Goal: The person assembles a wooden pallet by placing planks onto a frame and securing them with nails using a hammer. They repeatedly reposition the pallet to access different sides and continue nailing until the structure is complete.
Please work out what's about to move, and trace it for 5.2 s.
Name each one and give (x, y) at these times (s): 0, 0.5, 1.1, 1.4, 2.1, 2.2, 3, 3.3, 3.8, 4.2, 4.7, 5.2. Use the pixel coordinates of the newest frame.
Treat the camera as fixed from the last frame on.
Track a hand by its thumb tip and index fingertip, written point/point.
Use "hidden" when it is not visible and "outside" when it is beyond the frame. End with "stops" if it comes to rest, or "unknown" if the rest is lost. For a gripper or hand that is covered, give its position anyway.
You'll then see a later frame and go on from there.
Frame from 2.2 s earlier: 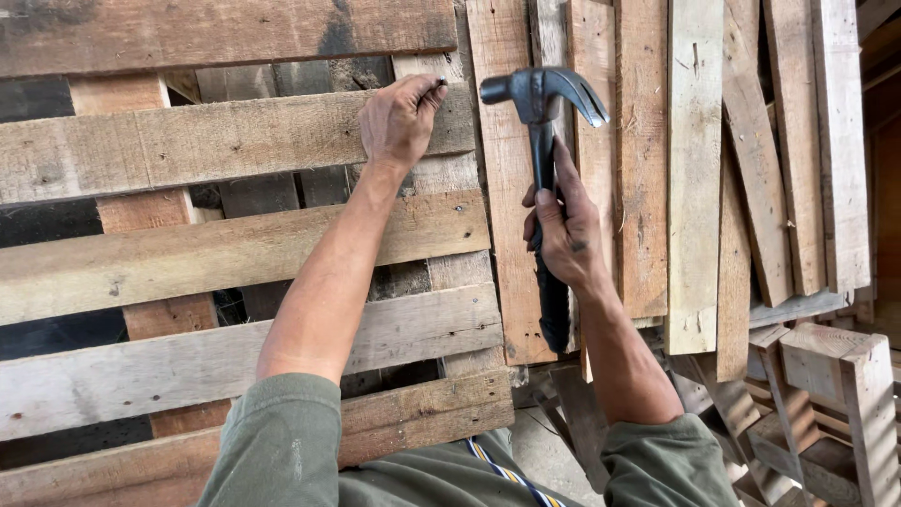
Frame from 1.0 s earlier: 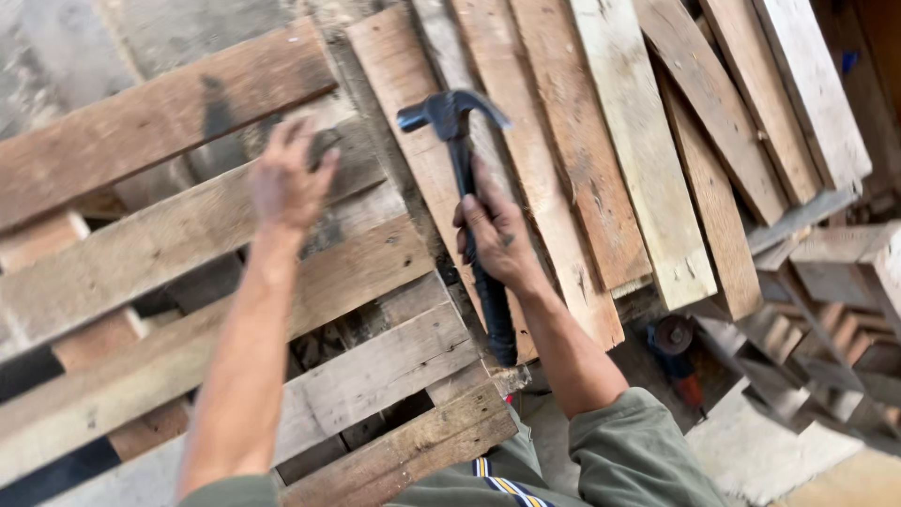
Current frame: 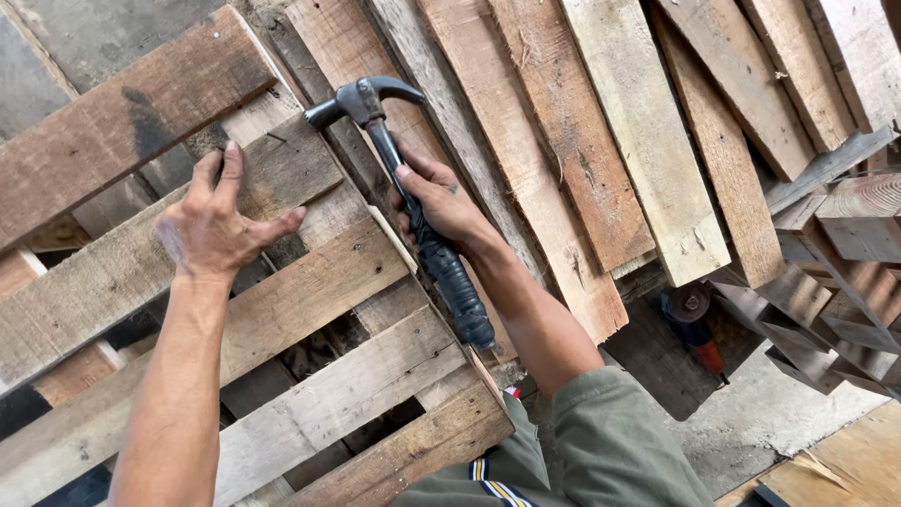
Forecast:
claw hammer with black handle: (400, 176) (409, 169) (449, 189) (401, 164) (351, 143) (360, 157) (370, 169) (382, 172) (367, 179) (373, 183) (211, 481) (193, 486)
left hand: (300, 217)/(231, 145) (303, 205)/(225, 137) (306, 220)/(236, 151) (312, 221)/(238, 151) (324, 221)/(244, 150) (322, 219)/(243, 149) (324, 215)/(242, 143) (307, 200)/(220, 138) (151, 435)/(150, 430) outside outside outside
right hand: (399, 173)/(398, 131) (409, 181)/(410, 124) (450, 208)/(457, 150) (423, 210)/(416, 142) (370, 145)/(372, 101) (359, 160)/(344, 101) (373, 186)/(342, 128) (381, 185)/(354, 124) (364, 183)/(328, 137) (362, 197)/(337, 150) (224, 492)/(191, 458) (197, 497)/(170, 461)

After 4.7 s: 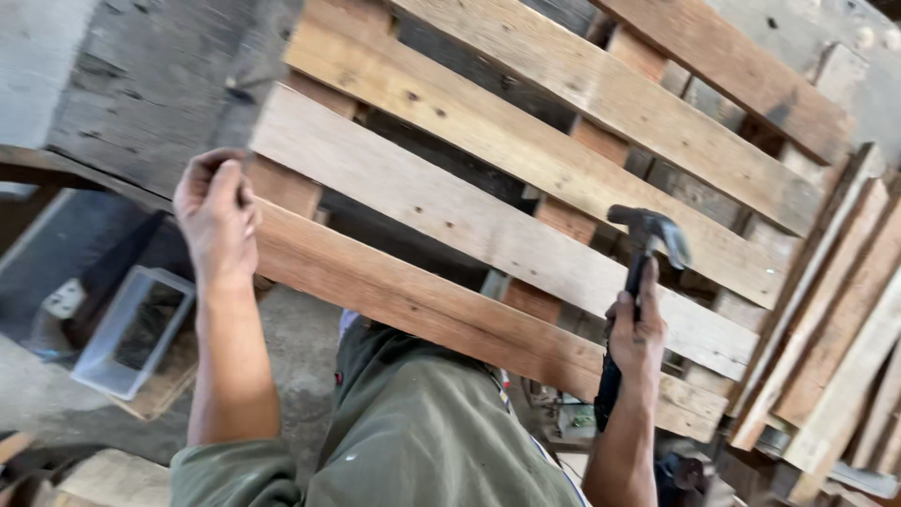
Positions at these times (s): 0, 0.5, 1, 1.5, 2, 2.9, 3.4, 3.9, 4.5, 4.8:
claw hammer with black handle: (633, 282) (619, 272) (390, 346) (381, 331) (328, 250) (358, 239) (356, 246) (356, 240) (369, 253) (378, 256)
small metal nail: hidden hidden hidden hidden hidden (222, 110) (238, 115) (264, 118) hidden hidden
left hand: (235, 166)/(237, 161) (290, 124)/(263, 78) (276, 123)/(280, 85) (271, 125)/(274, 91) (270, 120)/(285, 89) (217, 86)/(234, 92) (240, 120)/(244, 109) (261, 123)/(265, 119) (272, 129)/(287, 148) (285, 136)/(317, 152)
right hand: (632, 295)/(664, 262) (607, 279)/(642, 248) (392, 361)/(398, 330) (361, 352)/(385, 321) (317, 274)/(329, 230) (343, 262)/(373, 222) (342, 261)/(375, 223) (340, 259)/(374, 221) (359, 269)/(390, 229) (365, 270)/(400, 232)

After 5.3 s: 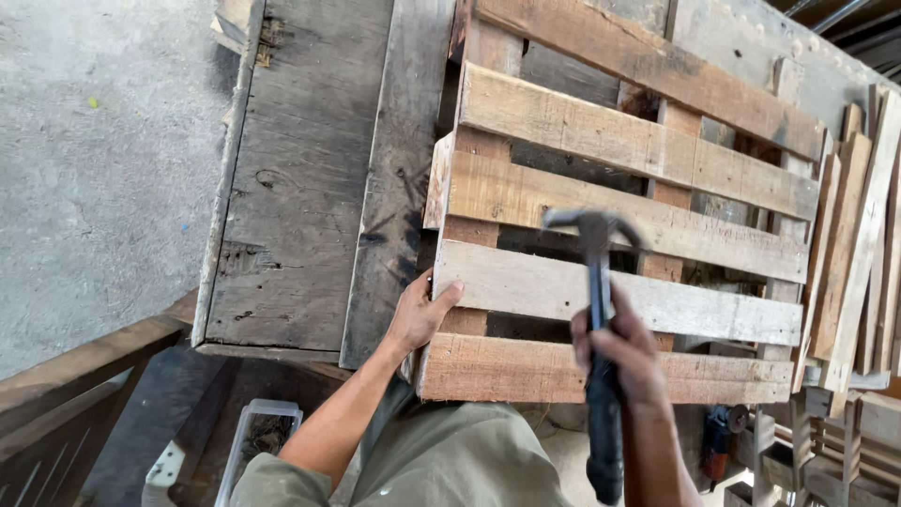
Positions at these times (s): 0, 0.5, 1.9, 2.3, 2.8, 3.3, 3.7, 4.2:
claw hammer with black handle: (600, 310) (641, 152) (630, 153) (734, 192) (837, 182) (830, 176) (839, 173) (840, 171)
small metal nail: hidden hidden (420, 273) (538, 111) (508, 69) (506, 72) stops
left hand: (464, 285)/(456, 271) (465, 287)/(459, 273) (455, 290)/(437, 264) (558, 108)/(531, 120) (519, 60)/(482, 86) (518, 63)/(484, 85) (514, 71)/(484, 87) (513, 70)/(483, 93)
right hand: (584, 339)/(597, 278) (648, 158)/(636, 145) (622, 190)/(640, 134) (720, 239)/(747, 193) (836, 196)/(822, 173) (828, 181)/(811, 154) stops

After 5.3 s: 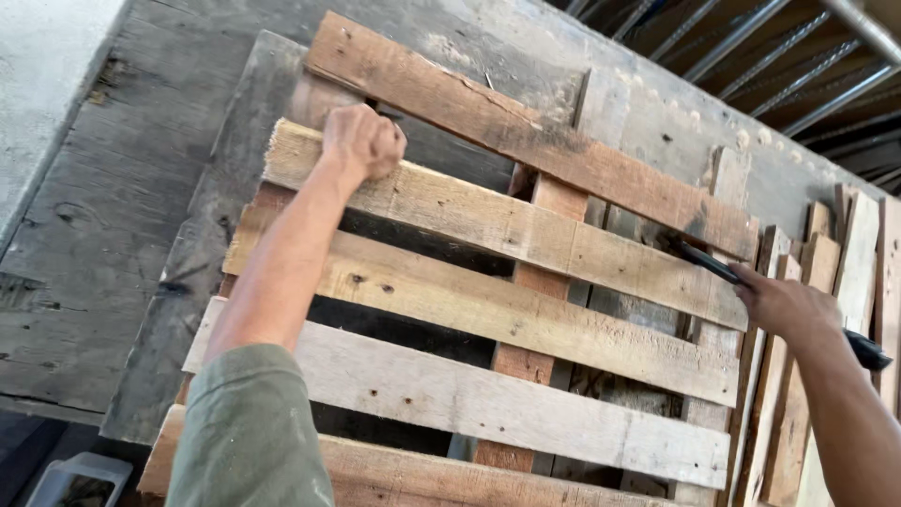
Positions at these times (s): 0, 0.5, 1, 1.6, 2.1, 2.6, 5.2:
claw hammer with black handle: (746, 282) (710, 266) (707, 241) (719, 259) (730, 267) (597, 343) hidden
left hand: (382, 131)/(370, 151) (407, 150)/(406, 157) (428, 143)/(410, 160) (422, 140)/(410, 157) (433, 117)/(399, 154) (439, 110)/(417, 142) outside
right hand: (723, 290)/(722, 265) (704, 271)/(724, 256) (719, 265)/(743, 257) (696, 283)/(749, 261) (720, 291)/(754, 281) (591, 390)/(624, 372) unknown

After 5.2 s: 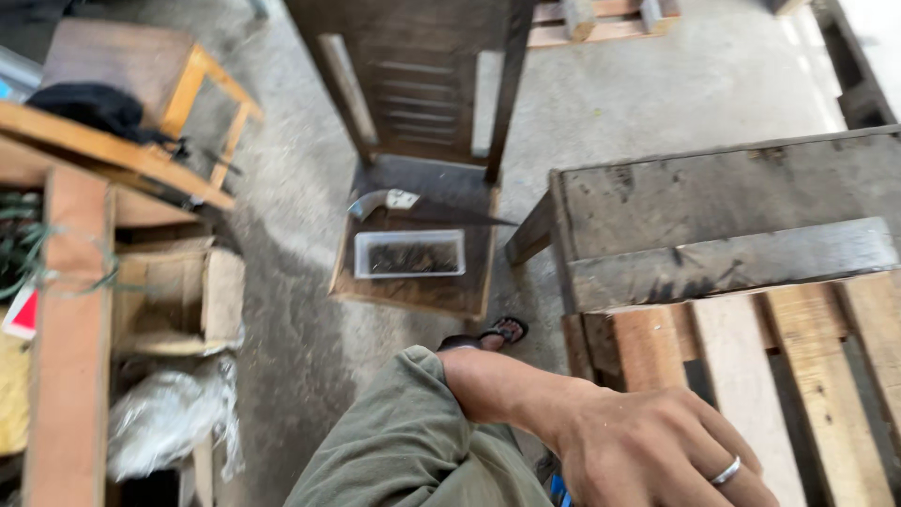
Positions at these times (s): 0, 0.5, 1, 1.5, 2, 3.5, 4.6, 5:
finished pallet with reddish and olive slats: (598, 17) (598, 17) (598, 17) (598, 17) (598, 17) outside outside outside
left hand: outside (382, 370)/(390, 354) (142, 378)/(147, 393) (164, 174)/(169, 192) (195, 49)/(192, 62) outside outside outside

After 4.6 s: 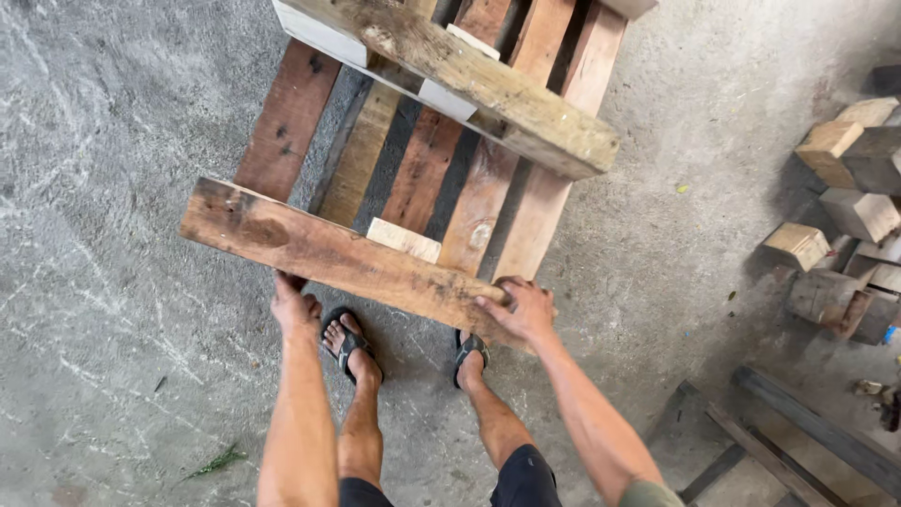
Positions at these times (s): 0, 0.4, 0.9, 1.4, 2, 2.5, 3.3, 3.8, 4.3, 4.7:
finished pallet with reddish and olive slats: (436, 120) (418, 135) (452, 203) (625, 278) (643, 292) (611, 274) (450, 216) stops
left hand: (272, 272)/(299, 268) (239, 250)/(234, 252) (430, 424)/(409, 390) (514, 494)/(524, 483) (519, 460)/(548, 473) (444, 422)/(464, 423) outside outside outside outside
right hand: (481, 306)/(500, 293) (449, 312)/(466, 310) (504, 327)/(510, 314) (663, 449)/(690, 416) (705, 461)/(710, 445) (635, 445)/(646, 429) (324, 299)/(325, 287) outside outside outside

